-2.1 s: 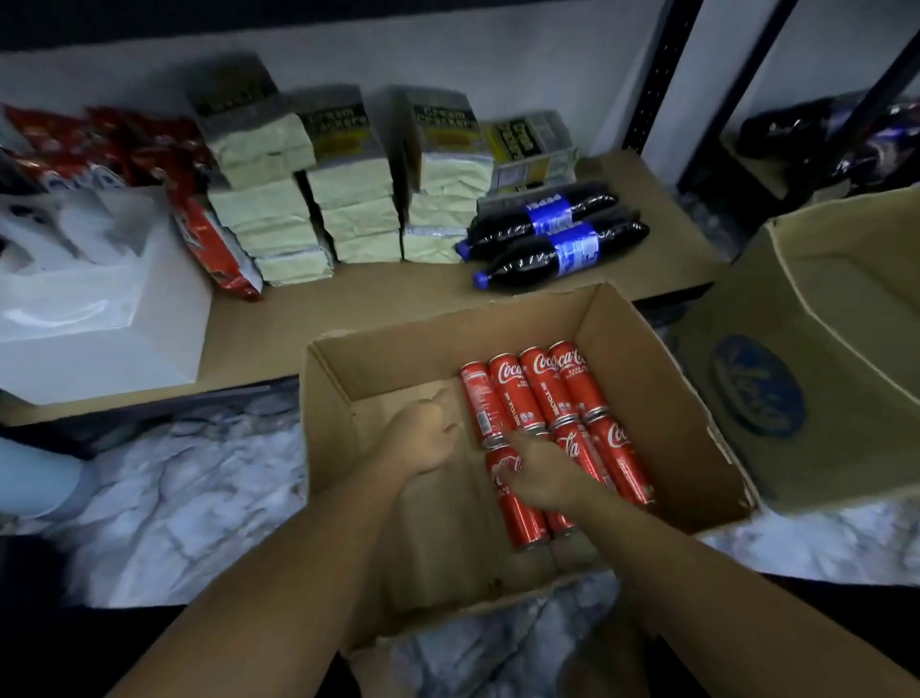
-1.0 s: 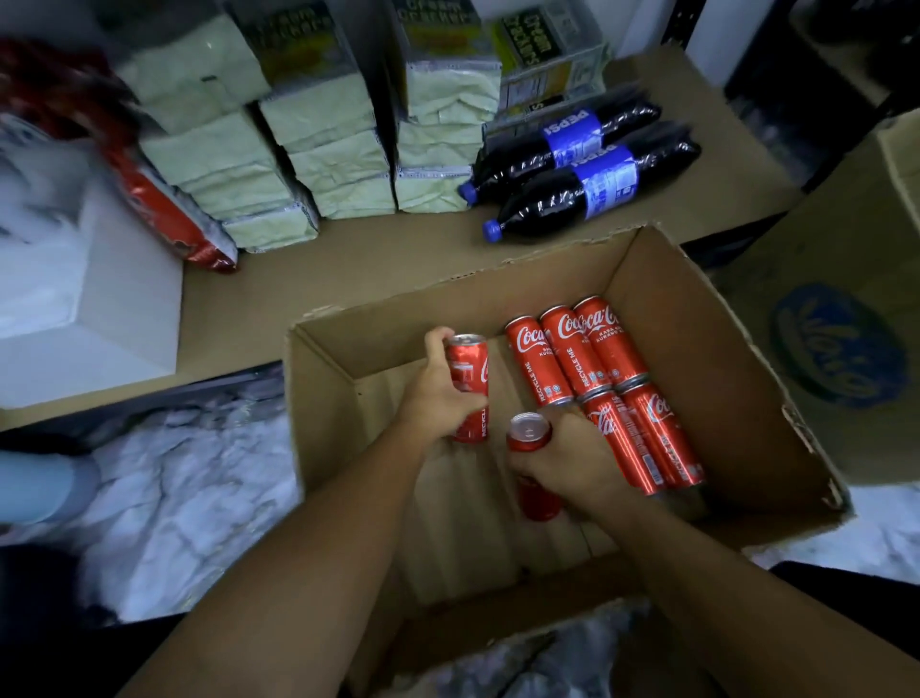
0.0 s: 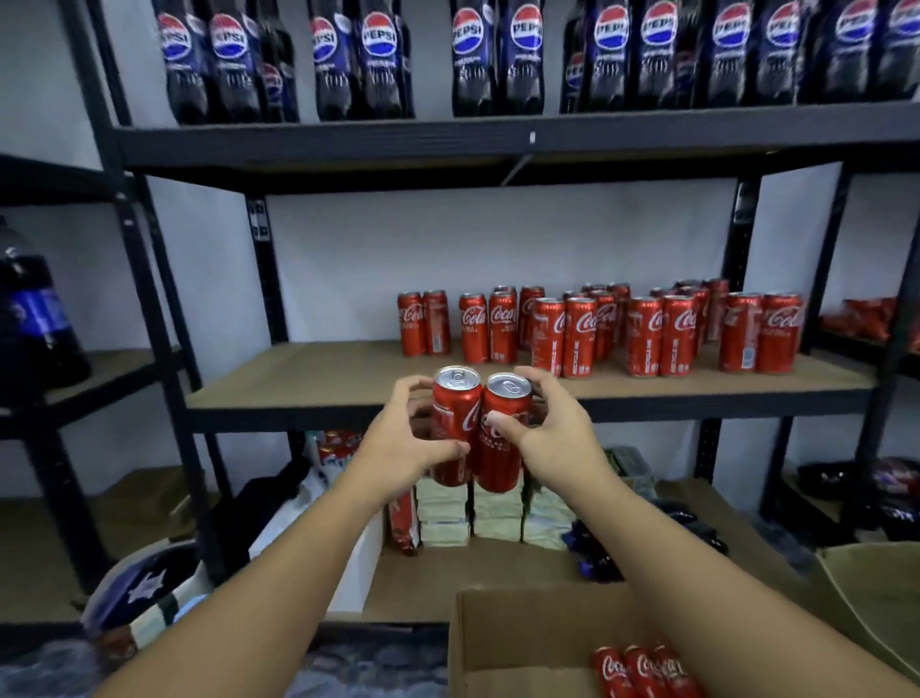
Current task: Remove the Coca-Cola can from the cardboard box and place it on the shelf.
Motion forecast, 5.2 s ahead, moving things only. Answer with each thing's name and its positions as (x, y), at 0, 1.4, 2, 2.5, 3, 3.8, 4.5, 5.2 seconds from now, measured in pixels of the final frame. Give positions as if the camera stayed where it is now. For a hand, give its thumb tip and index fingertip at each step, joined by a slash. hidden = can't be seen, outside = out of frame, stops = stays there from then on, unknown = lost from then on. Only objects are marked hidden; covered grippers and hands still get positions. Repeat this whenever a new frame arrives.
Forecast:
red Coca-Cola can: (456, 425) (426, 347) stops
red Coca-Cola can: (502, 432) (460, 343) stops
red Coca-Cola can: (614, 674) (614, 674) (614, 674) (614, 674) (614, 674) (614, 674) (620, 690) (529, 694)
left hand: (470, 449)/(439, 386) (425, 363)/(419, 326) (440, 360)/(417, 335) (443, 360)/(427, 349) (467, 416)/(445, 382) (599, 662)/(589, 620) (643, 687)/(603, 669) outside/(523, 661)
right hand: (489, 415)/(511, 371) (459, 355)/(471, 331) (456, 362)/(471, 337) (454, 360)/(469, 341) (496, 415)/(497, 390) (642, 697)/(646, 664) outside outside

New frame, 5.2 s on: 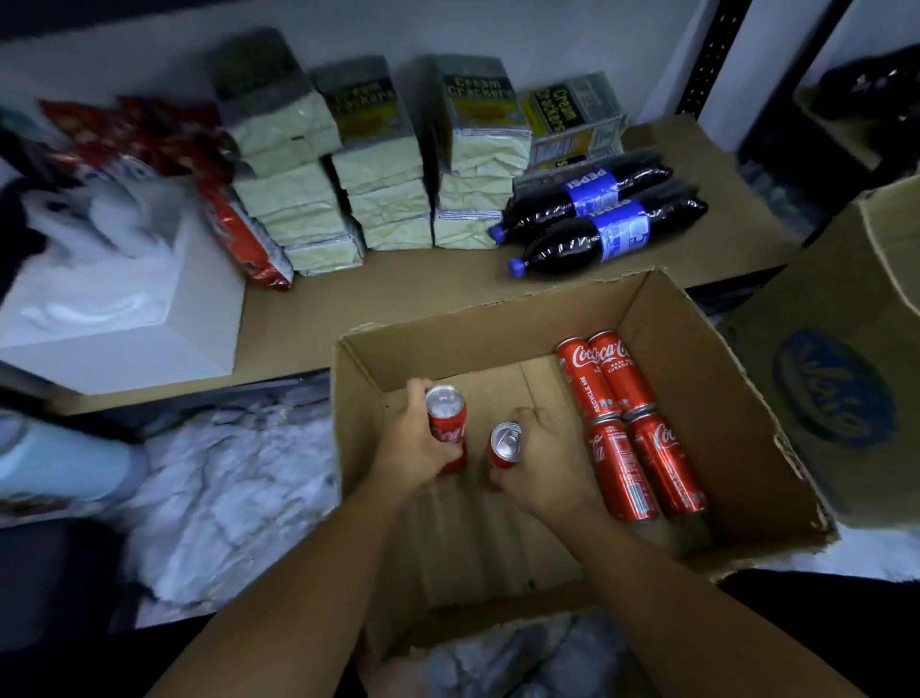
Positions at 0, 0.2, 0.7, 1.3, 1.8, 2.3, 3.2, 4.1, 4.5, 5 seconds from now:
red Coca-Cola can: (447, 427) (439, 455) (416, 442) hidden hidden outside outside outside outside outside
red Coca-Cola can: (503, 453) (477, 455) (463, 437) hidden hidden outside outside outside outside outside
left hand: (460, 450)/(437, 398) (448, 479)/(422, 440) (436, 468)/(417, 426) outside unknown
right hand: (492, 474)/(507, 426) (464, 485)/(473, 441) (462, 471)/(465, 420) outside unknown

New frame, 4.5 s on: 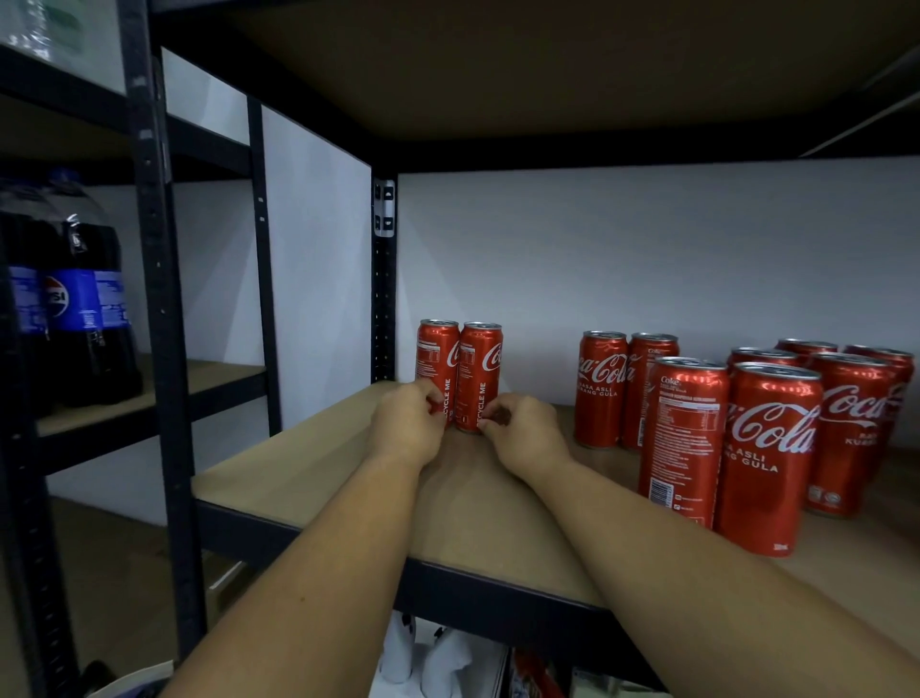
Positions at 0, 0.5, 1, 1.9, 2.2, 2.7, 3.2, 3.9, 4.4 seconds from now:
left hand: (438, 414)/(441, 402) (442, 422)/(437, 406) (466, 447)/(454, 441) outside unknown
right hand: (479, 423)/(481, 416) (480, 429)/(481, 415) (488, 455)/(497, 457) unknown

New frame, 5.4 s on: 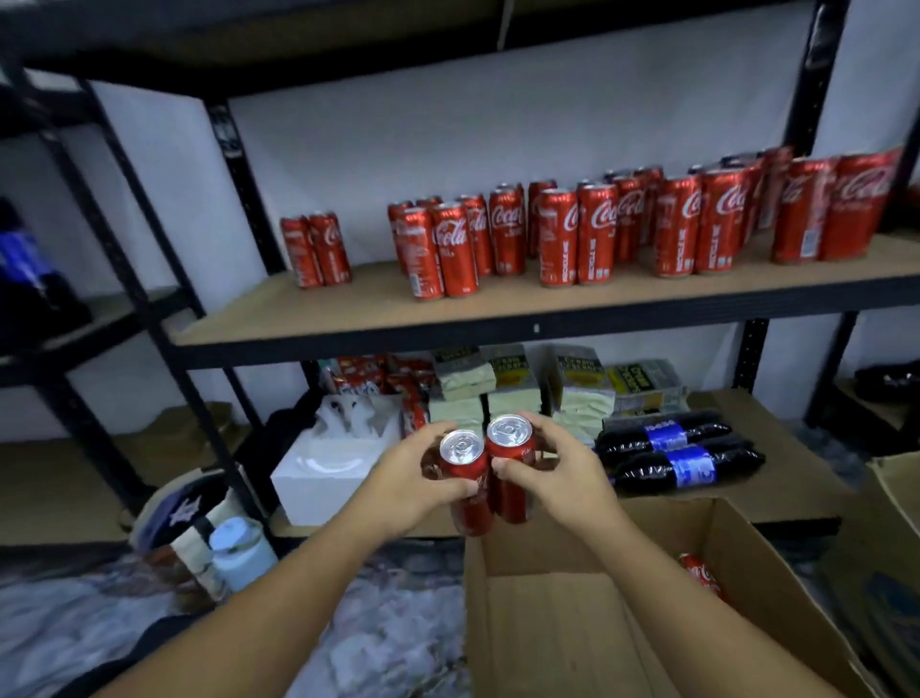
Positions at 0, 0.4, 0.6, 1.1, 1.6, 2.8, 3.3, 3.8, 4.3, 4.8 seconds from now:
red Coca-Cola can: (467, 482) (332, 347) (289, 298) (309, 268) (326, 265) (342, 254) stops
red Coca-Cola can: (512, 468) (387, 336) (335, 297) (343, 263) (357, 260) (373, 249) stops
left hand: (478, 489)/(466, 432) (349, 325)/(324, 273) (304, 267)/(279, 230) (317, 247)/(297, 222) (350, 294)/(328, 279) (348, 288)/(342, 267) (349, 285)/(333, 252) (360, 291)/(349, 256) (362, 325)/(358, 318) (500, 433)/(493, 404)
right hand: (497, 469)/(510, 421) (371, 306)/(396, 267) (319, 264)/(345, 227) (331, 240)/(354, 214) (347, 275)/(367, 263) (369, 281)/(384, 263) (369, 275)/(387, 251) (362, 289)/(378, 261) (384, 328)/(393, 322) (528, 439)/(528, 408)

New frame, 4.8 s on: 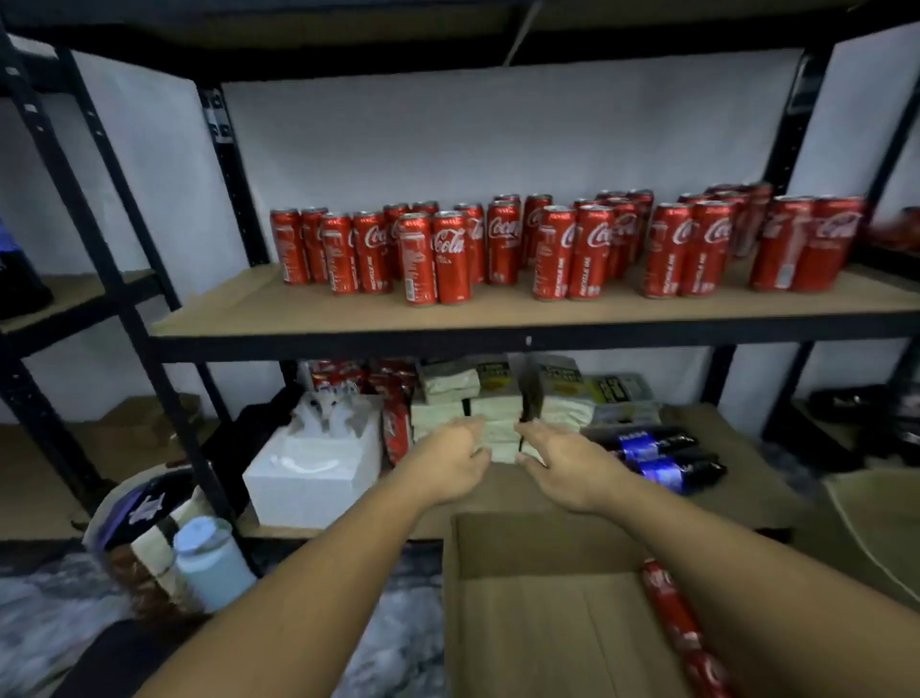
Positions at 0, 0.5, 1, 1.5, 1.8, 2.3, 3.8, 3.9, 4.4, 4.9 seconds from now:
red Coca-Cola can: (670, 604) (670, 604) (672, 592) (661, 595) (606, 593) (521, 626) (380, 449) (347, 422) (244, 295) (258, 267)
red Coca-Cola can: (709, 676) (709, 676) (700, 653) (684, 665) (664, 634) (561, 629) (432, 444) (398, 412) (282, 289) (292, 259)
left hand: (489, 442)/(482, 411) (626, 567)/(618, 532) (667, 591)/(651, 578) (677, 596)/(649, 577) (618, 611)/(600, 563) (534, 656)/(517, 604) (396, 429)/(378, 370) (365, 393)/(345, 335) (260, 256)/(242, 221) (266, 236)/(253, 211)
right hand: (517, 449)/(516, 417) (681, 598)/(684, 585) (684, 662)/(706, 633) (673, 671)/(697, 661) (648, 645)/(667, 633) (552, 663)/(558, 618) (421, 424)/(439, 367) (390, 389)/(408, 335) (282, 261)/(298, 223) (286, 240)/(307, 206)

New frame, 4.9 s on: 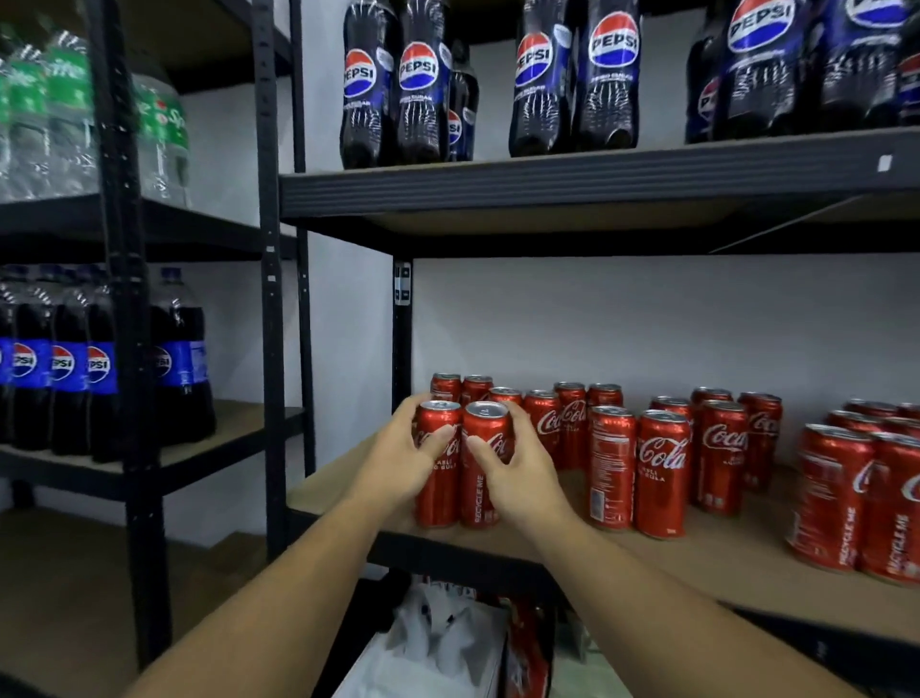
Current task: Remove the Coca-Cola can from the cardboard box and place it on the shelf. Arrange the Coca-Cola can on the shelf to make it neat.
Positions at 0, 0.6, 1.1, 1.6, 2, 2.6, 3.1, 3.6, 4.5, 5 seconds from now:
red Coca-Cola can: (437, 463) (437, 456) (433, 454) (431, 451) (431, 452) (430, 450) (425, 435) stops
red Coca-Cola can: (484, 465) (479, 456) (474, 454) (470, 454) (469, 455) (468, 454) (472, 455) (472, 455) (472, 455) hidden
left hand: (450, 424)/(442, 393) (433, 481)/(429, 442) (435, 487)/(415, 436) (429, 487)/(419, 443) (433, 485)/(418, 441) (435, 484)/(421, 442) (442, 541)/(422, 504) outside outside outside
right hand: (474, 434)/(502, 394) (490, 490)/(499, 447) (485, 487)/(495, 444) (470, 487)/(487, 452) (464, 486)/(486, 453) (463, 485)/(487, 455) (516, 578)/(525, 533) outside unknown

